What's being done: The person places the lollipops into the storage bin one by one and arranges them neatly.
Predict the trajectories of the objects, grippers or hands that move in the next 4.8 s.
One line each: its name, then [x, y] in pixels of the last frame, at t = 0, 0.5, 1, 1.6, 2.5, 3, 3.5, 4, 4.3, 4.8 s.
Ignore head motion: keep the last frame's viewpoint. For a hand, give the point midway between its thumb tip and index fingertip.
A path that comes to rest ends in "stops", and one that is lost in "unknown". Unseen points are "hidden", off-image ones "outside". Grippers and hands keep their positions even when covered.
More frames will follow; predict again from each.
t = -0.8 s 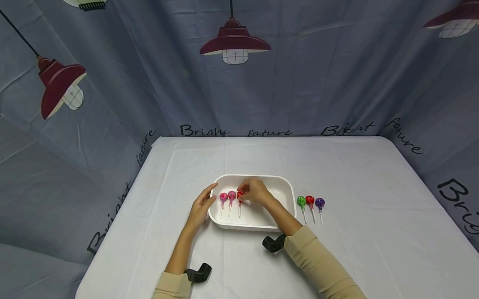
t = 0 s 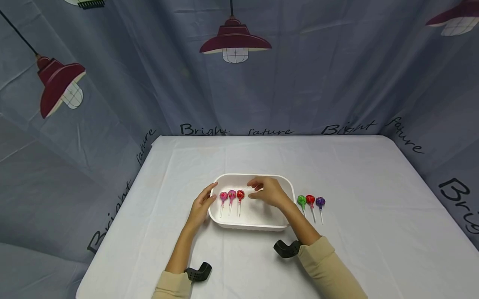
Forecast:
purple lollipop: [320, 203] [320, 203] [320, 203] [320, 203] [320, 202] [320, 202] [323, 200] [321, 191] [316, 189] [298, 183]
right hand: [255, 191] [274, 184] [304, 177] [323, 184] [322, 199] [322, 199] [326, 198] [325, 188] [320, 186] [303, 180]

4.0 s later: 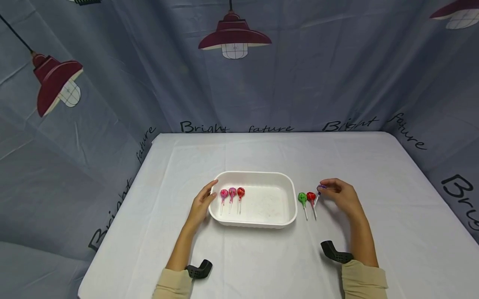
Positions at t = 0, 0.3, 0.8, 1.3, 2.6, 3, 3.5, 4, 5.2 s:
purple lollipop: [322, 189] [317, 187] [299, 181] [293, 175] [261, 177] [252, 185] [250, 190] stops
right hand: [325, 186] [321, 184] [303, 177] [297, 172] [264, 176] [256, 184] [253, 189] [252, 191] [256, 191]

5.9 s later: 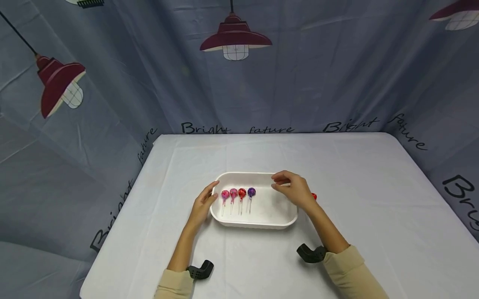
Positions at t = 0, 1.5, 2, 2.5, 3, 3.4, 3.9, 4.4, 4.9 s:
red lollipop: [314, 196] [314, 196] [312, 198] [313, 198] [315, 195] [314, 189] [295, 178] [269, 181] [259, 188]
right hand: [278, 181] [318, 192] [316, 195] [316, 196] [320, 193] [318, 187] [299, 177] [273, 180] [263, 187]

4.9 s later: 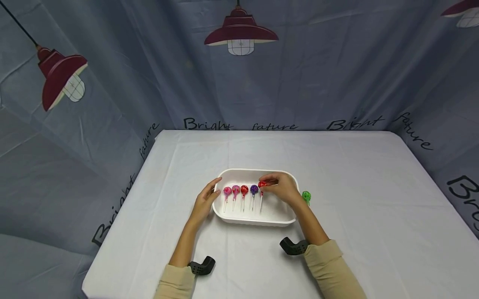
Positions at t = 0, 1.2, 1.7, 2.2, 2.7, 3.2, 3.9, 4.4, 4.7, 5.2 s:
right hand: [267, 185] [267, 191] [266, 192] [266, 192] [267, 192] [272, 191] [306, 177] [313, 192] stops

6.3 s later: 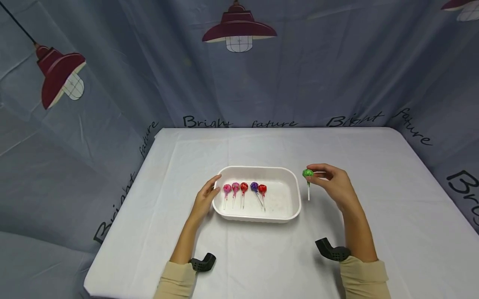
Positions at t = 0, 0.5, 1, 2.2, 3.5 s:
green lollipop: [308, 174] [283, 173] [269, 180] [271, 189] [272, 190]
right hand: [312, 172] [288, 170] [274, 178] [276, 187] [277, 188]

